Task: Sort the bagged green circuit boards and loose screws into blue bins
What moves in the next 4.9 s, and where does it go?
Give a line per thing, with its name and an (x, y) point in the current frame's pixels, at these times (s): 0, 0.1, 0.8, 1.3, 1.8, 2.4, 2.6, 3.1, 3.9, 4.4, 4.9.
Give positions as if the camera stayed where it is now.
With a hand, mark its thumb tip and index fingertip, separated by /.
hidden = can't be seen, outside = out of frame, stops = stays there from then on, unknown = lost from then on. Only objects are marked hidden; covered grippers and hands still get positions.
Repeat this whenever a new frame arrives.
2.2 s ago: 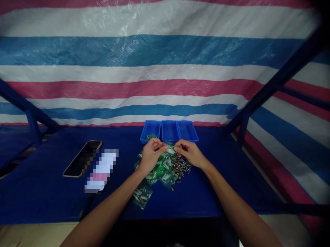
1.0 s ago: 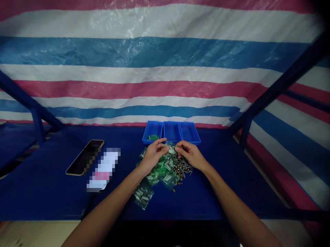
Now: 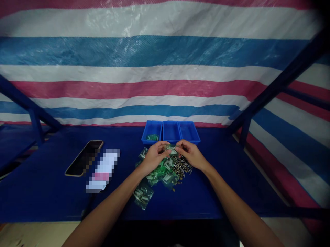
small bag of green circuit boards: (172, 150) (172, 150) (172, 149) (171, 145) (169, 144) (168, 143) (153, 136) (155, 137) (154, 138) stops
small bag of green circuit boards: hidden hidden hidden hidden hidden hidden (162, 154) (162, 154) (162, 154) (162, 154) (170, 152)
left hand: (173, 150)/(170, 145) (172, 150)/(170, 146) (172, 148)/(170, 146) (165, 142)/(168, 144) (167, 145)/(164, 138) (164, 145)/(165, 140) (150, 137)/(152, 133) (151, 138)/(154, 134) (156, 140)/(156, 137) (155, 140)/(156, 136) (160, 144)/(162, 140)
right hand: (176, 148)/(177, 149) (175, 148)/(177, 150) (175, 148)/(177, 150) (178, 145)/(176, 144) (176, 146)/(176, 143) (177, 146)/(173, 141) (179, 144)/(173, 139) (177, 146)/(171, 143) (178, 146)/(172, 143) (167, 164)/(166, 155) (170, 154)/(174, 150)

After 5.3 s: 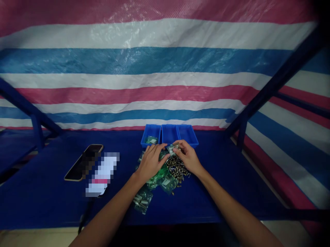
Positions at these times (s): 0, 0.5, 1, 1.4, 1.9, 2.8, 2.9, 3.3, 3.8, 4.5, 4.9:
left hand: (169, 155)/(168, 145) (169, 151)/(165, 143) (168, 150)/(165, 144) (167, 149)/(165, 145) (165, 149)/(168, 145) (165, 147)/(162, 144) (166, 148)/(164, 147) (167, 149)/(166, 147) (166, 150)/(168, 148) (167, 150)/(166, 150) (167, 149)/(166, 152)
right hand: (174, 149)/(174, 145) (174, 150)/(175, 147) (174, 148)/(176, 150) (175, 148)/(176, 148) (175, 150)/(172, 144) (175, 148)/(174, 146) (175, 147)/(175, 146) (174, 149)/(174, 148) (175, 147)/(174, 152) stops

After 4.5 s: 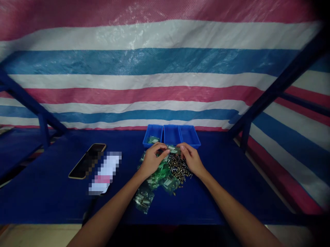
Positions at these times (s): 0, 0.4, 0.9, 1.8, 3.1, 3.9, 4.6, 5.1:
small bag of green circuit boards: (173, 150) (172, 148) (172, 147) (169, 148) (154, 137) stops
left hand: (169, 151)/(168, 150) (168, 150)/(168, 153) (167, 148)/(167, 152) (169, 154)/(171, 149) (150, 140)/(153, 136) (148, 139)/(154, 135) (156, 146)/(158, 143) (156, 145)/(161, 141)
right hand: (181, 146)/(176, 150) (176, 149)/(176, 152) (177, 149)/(177, 149) (175, 150)/(176, 146) (175, 149)/(170, 150) (176, 149)/(172, 150) (177, 148)/(173, 149) (166, 166)/(164, 153)

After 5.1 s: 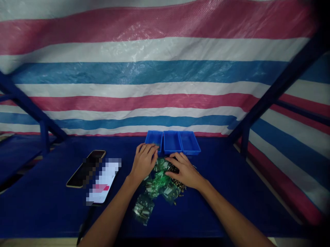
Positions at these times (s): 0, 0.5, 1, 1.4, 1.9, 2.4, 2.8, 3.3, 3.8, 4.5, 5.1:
small bag of green circuit boards: (162, 165) (162, 165) (167, 163) (170, 158) (172, 156) (174, 154) (172, 156) stops
left hand: (156, 152)/(161, 148) (161, 155)/(166, 151) (162, 156)/(166, 151) (168, 161)/(168, 153) (166, 158)/(167, 157) (169, 161)/(170, 153) (166, 160)/(171, 155) (164, 159)/(167, 155) (170, 164)/(172, 156) (165, 159)/(169, 152) (166, 158)/(167, 156)
right hand: (167, 173)/(164, 160) (170, 167)/(165, 157) (174, 159)/(170, 160) (179, 155)/(176, 156) (174, 158)/(173, 159) (177, 154)/(177, 158) (176, 156)/(176, 162) (179, 153)/(176, 156) (176, 155)/(178, 161) (176, 155)/(176, 154) (175, 155)/(176, 157)

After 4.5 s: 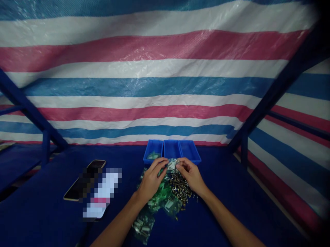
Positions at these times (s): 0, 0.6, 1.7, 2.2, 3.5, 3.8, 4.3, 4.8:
small bag of green circuit boards: (172, 165) (172, 166) (171, 163) (171, 163) (172, 167) (172, 163) (171, 165) (156, 151)
left hand: (166, 169)/(170, 162) (168, 168)/(168, 165) (167, 163)/(167, 164) (165, 162)/(169, 166) (168, 171)/(169, 162) (169, 171)/(171, 165) (167, 170)/(171, 162) (155, 145)/(158, 142)

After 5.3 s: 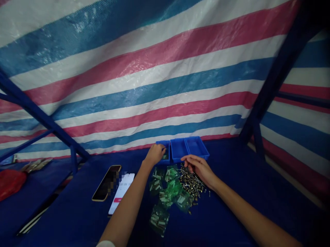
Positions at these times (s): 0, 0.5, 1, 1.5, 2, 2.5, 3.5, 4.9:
small bag of green circuit boards: (172, 174) (172, 174) (172, 174) (172, 174) (172, 174) (172, 174) (172, 174) (175, 166)
left hand: (165, 149)/(167, 150) (167, 149)/(167, 153) (169, 158)/(173, 160) (176, 175)/(176, 169) (175, 177)/(176, 166) (175, 175)/(174, 169) (172, 171)/(177, 166) (178, 169)/(176, 171)
right hand: (187, 158)/(182, 159) (186, 159)/(181, 161) (183, 165)/(178, 163) (184, 167)/(179, 166) (183, 168)/(178, 167) (183, 167)/(179, 168) (183, 167)/(179, 168) (181, 168)/(184, 172)

